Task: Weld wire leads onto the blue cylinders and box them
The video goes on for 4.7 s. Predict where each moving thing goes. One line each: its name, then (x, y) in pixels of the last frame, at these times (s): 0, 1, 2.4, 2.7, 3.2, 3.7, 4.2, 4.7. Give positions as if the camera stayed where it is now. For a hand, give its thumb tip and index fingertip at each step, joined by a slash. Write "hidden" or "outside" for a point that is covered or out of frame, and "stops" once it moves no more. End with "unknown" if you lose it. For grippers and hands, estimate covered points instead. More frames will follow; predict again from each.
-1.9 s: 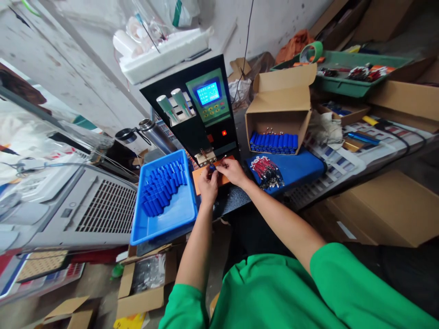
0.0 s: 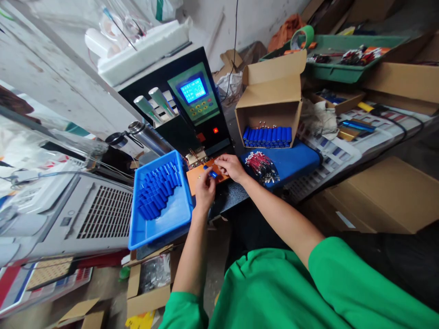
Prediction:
blue cylindrical battery cell: (213, 175) (206, 171) (204, 169) (204, 169) (205, 170) (207, 172) (217, 165) (249, 131)
right hand: (212, 160)/(219, 165) (211, 161)/(218, 165) (206, 163)/(207, 167) (206, 163)/(206, 167) (206, 164)/(207, 168) (213, 169)/(212, 165) (215, 165)/(215, 165) (247, 133)/(246, 130)

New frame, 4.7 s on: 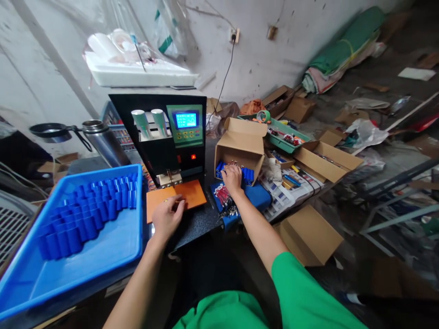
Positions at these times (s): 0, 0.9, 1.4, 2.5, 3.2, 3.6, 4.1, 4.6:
thin wire lead: hidden hidden hidden (211, 188) (193, 203) (182, 218) (185, 203) (188, 201)
left hand: (183, 201)/(182, 198) (184, 201)/(183, 198) (184, 201)/(183, 198) (204, 211)/(203, 208) (187, 217)/(188, 215) (183, 220)/(183, 225) (121, 224)/(118, 209) (126, 221)/(120, 215)
right hand: (223, 169)/(223, 167) (229, 175)/(226, 172) (222, 185)/(224, 190) (212, 179)/(213, 185) (194, 195)/(195, 201) (180, 217)/(184, 220) (180, 207)/(182, 210) (183, 204)/(184, 208)

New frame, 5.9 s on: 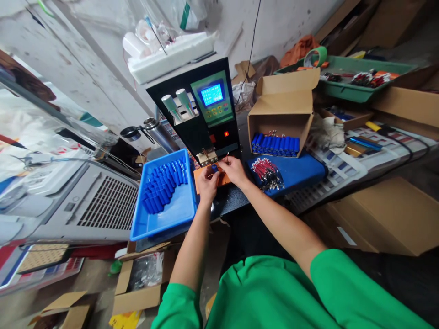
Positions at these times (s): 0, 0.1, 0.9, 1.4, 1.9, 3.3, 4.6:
thin wire lead: (217, 164) (217, 164) (216, 164) (215, 164) (217, 166) (219, 176) (222, 163)
left hand: (220, 171)/(216, 168) (220, 171)/(216, 169) (219, 169)/(215, 166) (219, 169)/(215, 167) (218, 169)/(216, 167) (219, 178)/(219, 181) (218, 171)/(218, 172)
right hand: (218, 161)/(220, 165) (216, 161)/(218, 165) (214, 162)/(215, 165) (215, 163)/(215, 165) (217, 167)/(221, 171) (218, 176)/(219, 178) (222, 159)/(228, 165)

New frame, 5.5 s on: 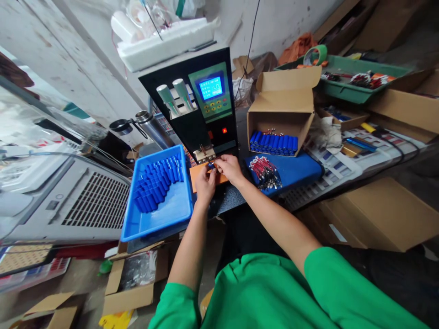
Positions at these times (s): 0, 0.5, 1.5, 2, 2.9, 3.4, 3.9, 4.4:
blue cylindrical battery cell: (211, 167) (210, 167) (210, 167) (216, 168) (262, 135) hidden hidden hidden
right hand: (214, 159)/(217, 165) (211, 160)/(215, 165) (214, 163)/(216, 166) (214, 170)/(214, 168) (257, 139)/(257, 135) (264, 143)/(261, 142) (259, 154)/(260, 158) (264, 141)/(268, 146)

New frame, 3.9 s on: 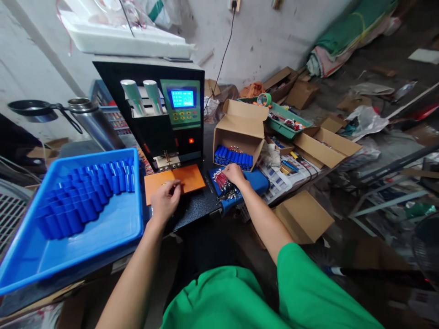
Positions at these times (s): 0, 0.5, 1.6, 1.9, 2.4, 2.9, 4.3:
blue cylindrical battery cell: hidden hidden hidden hidden (124, 192) (132, 193) (174, 180)
thin wire lead: hidden (229, 165) (187, 187) (177, 199) (184, 187) (183, 187) (180, 175)
left hand: (179, 185)/(181, 183) (180, 185)/(181, 183) (182, 195)/(184, 196) (173, 201)/(175, 204) (123, 204)/(121, 185) (131, 203)/(135, 189) (180, 182)/(179, 179)
right hand: (223, 171)/(224, 174) (229, 159)/(232, 164) (185, 182)/(187, 185) (175, 197)/(178, 199) (178, 190)/(182, 192) (177, 190)/(181, 191) (182, 171)/(182, 176)

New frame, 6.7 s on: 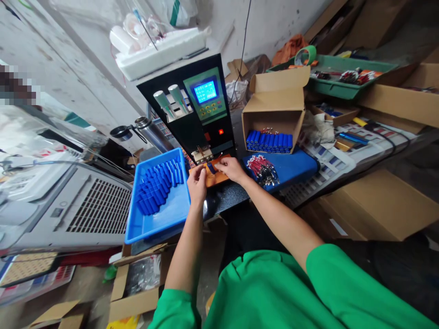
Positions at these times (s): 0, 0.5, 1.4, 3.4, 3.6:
left hand: (206, 170)/(205, 167) (213, 179)/(213, 179) (216, 178)/(214, 174) (213, 169)/(214, 166) (213, 169)/(214, 166)
right hand: (214, 164)/(220, 169) (214, 162)/(221, 168) (216, 167)/(219, 169) (209, 162)/(211, 164) (210, 161)/(211, 164)

